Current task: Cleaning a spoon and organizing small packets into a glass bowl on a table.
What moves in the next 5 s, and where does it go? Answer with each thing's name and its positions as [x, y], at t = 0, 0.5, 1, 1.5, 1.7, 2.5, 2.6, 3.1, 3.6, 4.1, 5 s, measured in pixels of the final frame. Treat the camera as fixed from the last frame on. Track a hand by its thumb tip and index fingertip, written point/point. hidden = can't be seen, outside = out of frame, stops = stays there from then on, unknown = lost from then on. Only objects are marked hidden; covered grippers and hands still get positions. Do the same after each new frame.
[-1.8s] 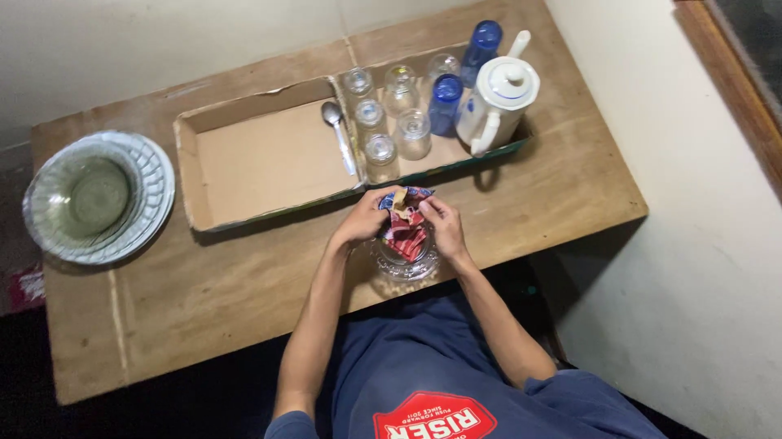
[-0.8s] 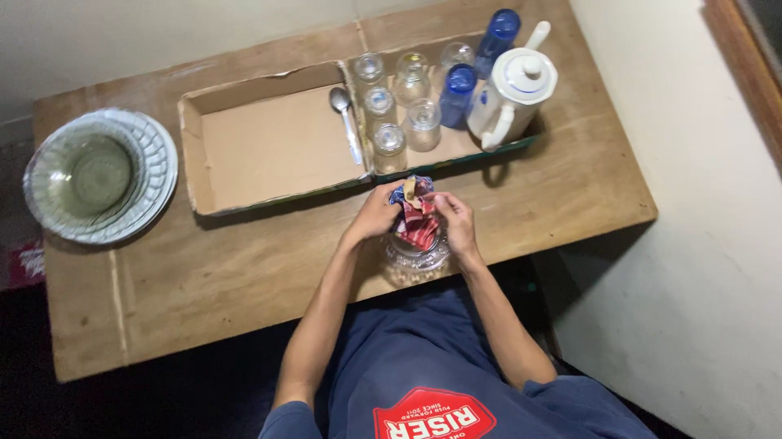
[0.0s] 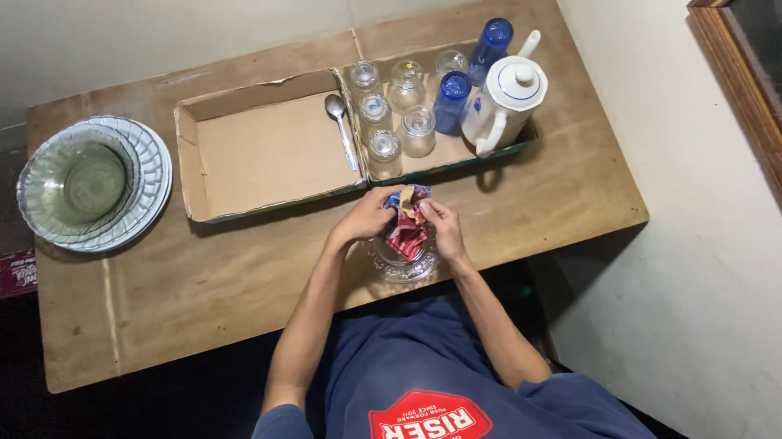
small clear glass bowl: [404, 249] [399, 209] [427, 216] [402, 241] [396, 247] [397, 256] [398, 259] [415, 214] [406, 255] [424, 214] [447, 202]
red and blue patterned cloth: [407, 221] [389, 209] [415, 209] [396, 214] [394, 220] [395, 228] [398, 228] [409, 229] [408, 227] [408, 216] [477, 201]
left hand: [395, 217]/[418, 194] [383, 208]/[372, 185] [408, 222]/[404, 185] [381, 220]/[399, 189] [375, 221]/[399, 192] [380, 225]/[404, 204] [383, 226]/[406, 205] [399, 240]/[380, 216] [394, 226]/[423, 205] [394, 228]/[381, 198] [494, 301]/[494, 212]
right hand: [421, 204]/[412, 206] [424, 195]/[420, 188] [458, 195]/[446, 180] [419, 199]/[405, 192] [409, 201]/[398, 195] [411, 211]/[398, 205] [413, 214]/[402, 207] [457, 203]/[448, 188] [421, 212]/[411, 208] [462, 192]/[431, 182] [501, 188]/[465, 175]

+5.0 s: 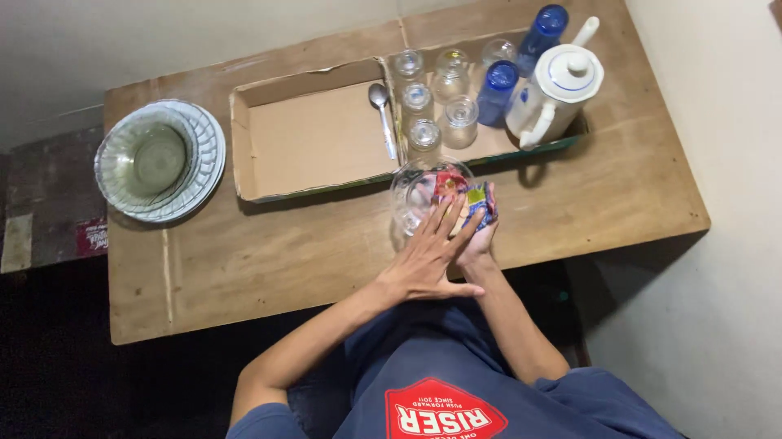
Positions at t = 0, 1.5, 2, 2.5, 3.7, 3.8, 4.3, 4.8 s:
small clear glass bowl: [434, 201] [430, 195] [435, 215] [429, 197] [403, 232] [406, 225] [421, 205] [430, 210]
red and blue patterned cloth: [463, 200] [429, 209] [413, 165] [430, 208] [405, 189] [408, 186] [408, 180] [439, 186]
left hand: [481, 301]/[481, 211] [462, 304]/[438, 217] [461, 228]/[428, 165] [469, 301]/[450, 215] [395, 189]/[409, 182] [395, 183]/[411, 176] [416, 197]/[411, 177] [475, 217]/[471, 179]
right hand: [487, 186]/[451, 174] [481, 185]/[452, 168] [470, 196]/[439, 185] [490, 180]/[450, 160] [416, 207]/[420, 187] [421, 204]/[424, 183] [435, 195]/[437, 156] [497, 187]/[453, 170]

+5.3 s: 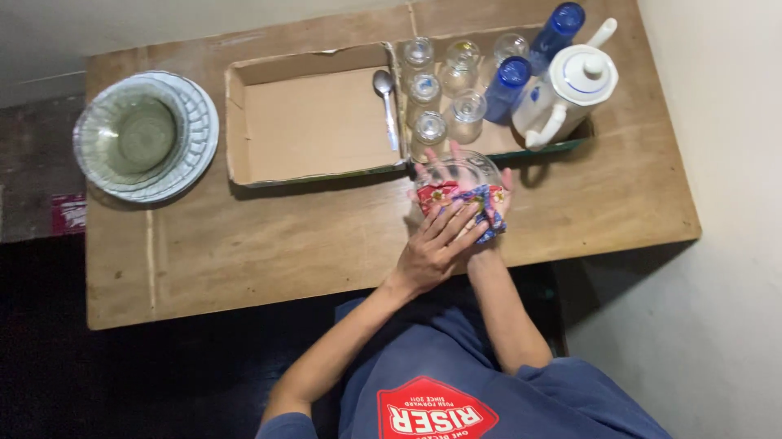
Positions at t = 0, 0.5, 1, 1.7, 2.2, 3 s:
small clear glass bowl: [458, 195] [482, 208] [408, 160] [273, 128] [241, 133] [265, 149]
red and blue patterned cloth: [464, 207] [465, 176] [370, 226] [267, 163] [246, 165] [129, 209]
left hand: [475, 246]/[490, 223] [454, 200]/[470, 179] [338, 176]/[356, 195] [259, 130]/[247, 133] [233, 132]/[220, 125] [108, 189]/[96, 197]
right hand: [510, 169]/[453, 140] [535, 190]/[489, 159] [457, 133]/[393, 105] [291, 111]/[298, 97] [250, 109]/[251, 90] [141, 137]/[130, 117]

